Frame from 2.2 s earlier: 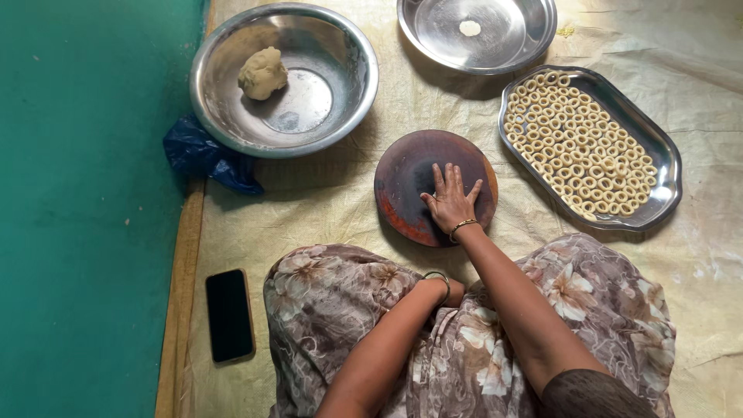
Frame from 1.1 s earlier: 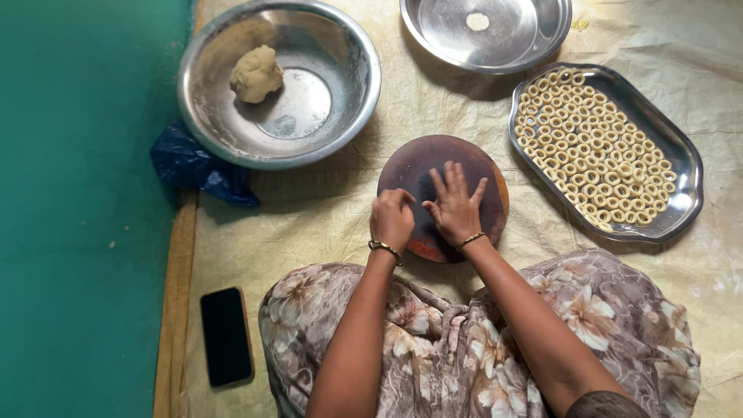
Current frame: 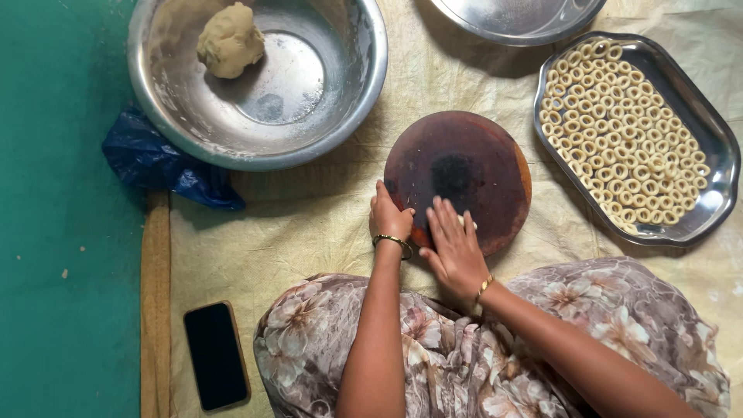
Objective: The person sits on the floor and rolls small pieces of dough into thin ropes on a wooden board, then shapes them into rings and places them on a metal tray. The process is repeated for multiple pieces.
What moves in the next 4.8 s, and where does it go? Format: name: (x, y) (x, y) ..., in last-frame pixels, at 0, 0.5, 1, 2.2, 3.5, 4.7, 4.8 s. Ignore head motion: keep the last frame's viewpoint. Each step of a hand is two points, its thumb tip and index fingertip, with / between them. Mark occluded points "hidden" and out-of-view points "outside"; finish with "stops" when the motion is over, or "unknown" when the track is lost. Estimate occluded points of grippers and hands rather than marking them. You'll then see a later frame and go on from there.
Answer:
small dough piece (rope): (464, 223) (460, 155) (458, 222) (479, 222) (459, 221) (469, 162) (470, 158)
left hand: (412, 211)/(376, 179) (408, 213)/(374, 181) (410, 212)/(376, 181) (402, 210)/(377, 182) (417, 220)/(396, 195) (411, 194)/(406, 185) (410, 191)/(406, 183)
right hand: (422, 249)/(432, 208) (447, 115)/(464, 77) (431, 252)/(452, 209) (421, 254)/(431, 210) (431, 228)/(448, 195) (466, 124)/(486, 92) (468, 116)/(488, 82)

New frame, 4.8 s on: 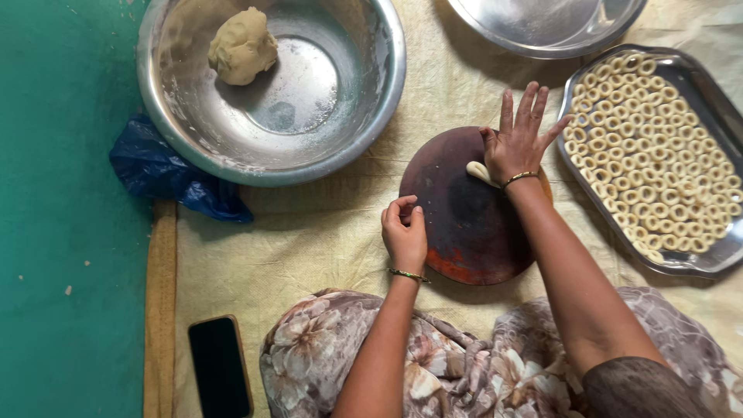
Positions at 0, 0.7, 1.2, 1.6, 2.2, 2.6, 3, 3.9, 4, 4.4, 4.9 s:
small dough piece (rope): (483, 173) (459, 222) (475, 251) (483, 246) (469, 215) (474, 214) (466, 237) (464, 245) (464, 245) (463, 249) (468, 249)
left hand: (418, 207)/(414, 198) (423, 206)/(420, 199) (432, 212)/(429, 203) (473, 246)/(476, 243) (470, 222)/(477, 217) (476, 226)/(475, 203) (456, 229)/(461, 205) (409, 202)/(402, 190) (409, 202)/(402, 190) (413, 206)/(406, 194) (433, 215)/(402, 205)
right hand: (484, 129)/(507, 93) (441, 223)/(461, 180) (494, 247)/(505, 219) (489, 255)/(493, 241) (488, 245)/(486, 225) (524, 232)/(521, 219) (519, 228)/(516, 214) (435, 184)/(468, 142) (423, 226)/(450, 183) (459, 278)/(476, 236) (535, 224)/(570, 208)

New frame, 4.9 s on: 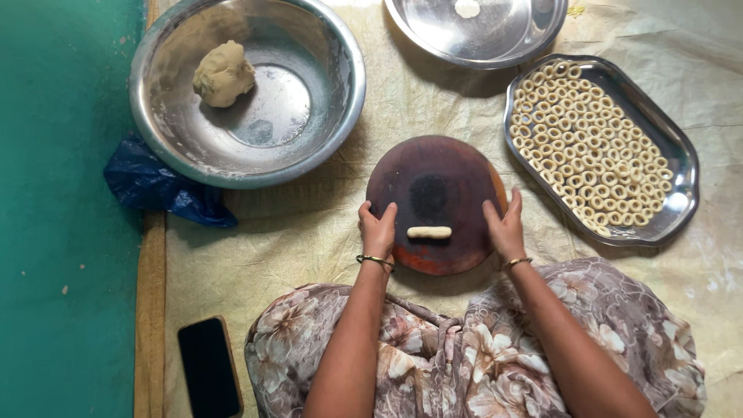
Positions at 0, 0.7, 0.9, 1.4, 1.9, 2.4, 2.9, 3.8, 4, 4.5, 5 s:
small dough piece (rope): (430, 232) (419, 177) (424, 171) (435, 239) (417, 184) (426, 204) (452, 224) (439, 206) (443, 203) (443, 213) (444, 212)
left hand: (393, 203)/(367, 201) (400, 201)/(368, 191) (397, 200)/(367, 192) (393, 198)/(369, 192) (398, 197)/(369, 189) (397, 195)/(369, 189) (395, 194)/(369, 186) (481, 249)/(497, 243) (497, 275)/(510, 268) (522, 309)/(526, 297) (507, 300)/(510, 287)
right hand: (485, 204)/(515, 187) (408, 136)/(425, 104) (411, 126)/(428, 93) (411, 278)/(427, 232) (411, 163)/(425, 126) (415, 208)/(425, 168) (425, 245)/(420, 221) (443, 223)/(435, 200) (442, 223)/(436, 197) (436, 222)/(441, 196) (435, 223)/(440, 197)

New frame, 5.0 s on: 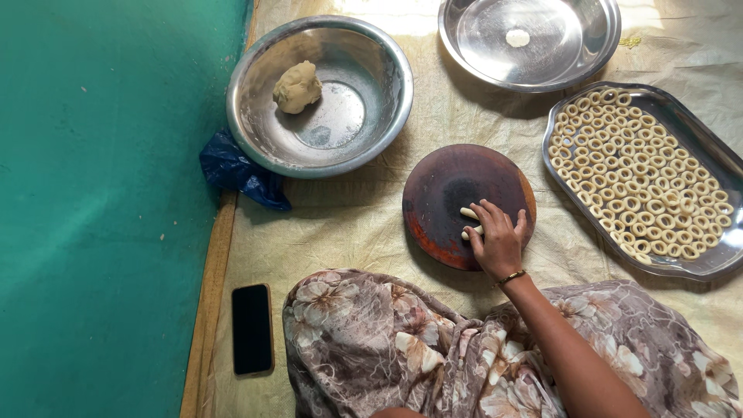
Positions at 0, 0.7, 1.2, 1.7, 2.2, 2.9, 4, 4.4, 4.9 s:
small dough piece (rope): (476, 222) (479, 225) (475, 228) (472, 231) (471, 232) (469, 233) (473, 212) (470, 231) (469, 184)
left hand: (516, 293)/(525, 289) (402, 181)/(422, 176) (419, 180)/(425, 177) (422, 181)/(429, 179) (423, 178)/(429, 176) (422, 180)/(427, 177) (420, 176)/(425, 173) stops
right hand: (466, 230)/(473, 206) (481, 222)/(492, 193) (450, 179)/(463, 150) (443, 243)/(467, 209) (449, 190)/(469, 158) (436, 260)/(450, 221) (431, 213)/(446, 178) (450, 247)/(470, 211) (473, 147)/(491, 118)

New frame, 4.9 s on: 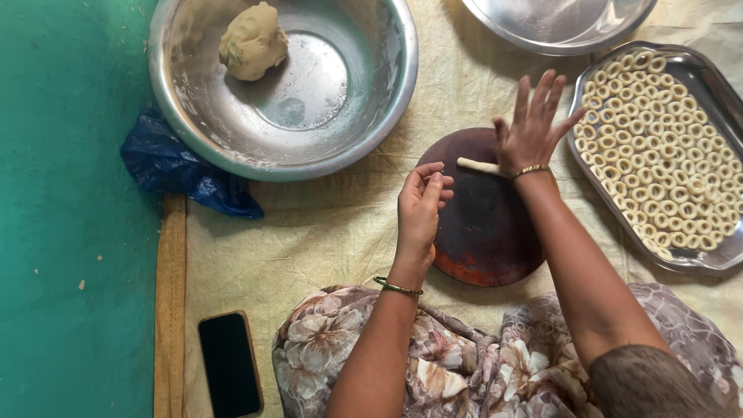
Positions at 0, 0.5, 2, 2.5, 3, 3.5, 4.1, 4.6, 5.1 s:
small dough piece (rope): (489, 168) (488, 237) (500, 227) (483, 224) (489, 239) (484, 235) (488, 251) (485, 244) (484, 225)
left hand: (439, 176)/(444, 168) (441, 179)/(447, 172) (511, 254)/(492, 210) (540, 209)/(511, 167) (545, 257)/(533, 206) (548, 239)/(529, 192) (551, 282)/(540, 227) (545, 262)/(536, 214) (555, 234)/(546, 185)
right hand: (495, 121)/(521, 84) (468, 261)/(494, 218) (581, 236)/(628, 203) (576, 211)/(603, 196) (569, 210)/(591, 198) (569, 215)/(580, 206) (579, 216)/(590, 208) stops

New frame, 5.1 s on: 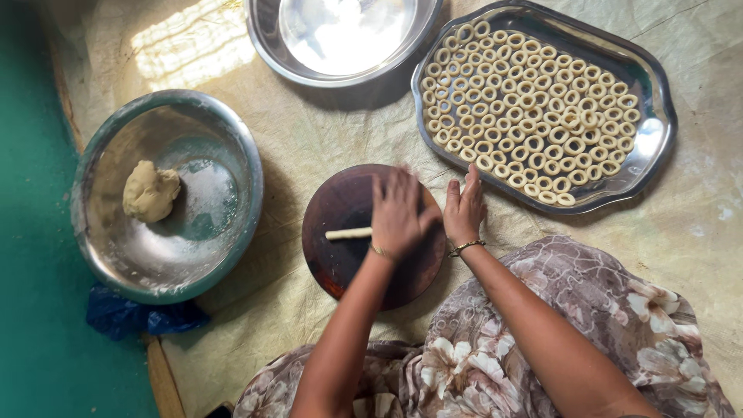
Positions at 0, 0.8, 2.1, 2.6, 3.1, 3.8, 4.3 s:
small dough piece (rope): (370, 232) (370, 223) (377, 214) (381, 260) (372, 212) (382, 264) (371, 217)
left hand: (436, 209)/(410, 171) (414, 184)/(386, 152) (410, 185)/(379, 149) (434, 281)/(400, 235) (413, 167)/(378, 137) (454, 283)/(427, 237) (443, 176)/(409, 142)
right hand: (453, 181)/(474, 164) (452, 178)/(472, 162) (446, 187)/(466, 169) (449, 181)/(469, 164) (458, 178)/(477, 162) (468, 172)/(484, 159) (479, 174)/(488, 161)

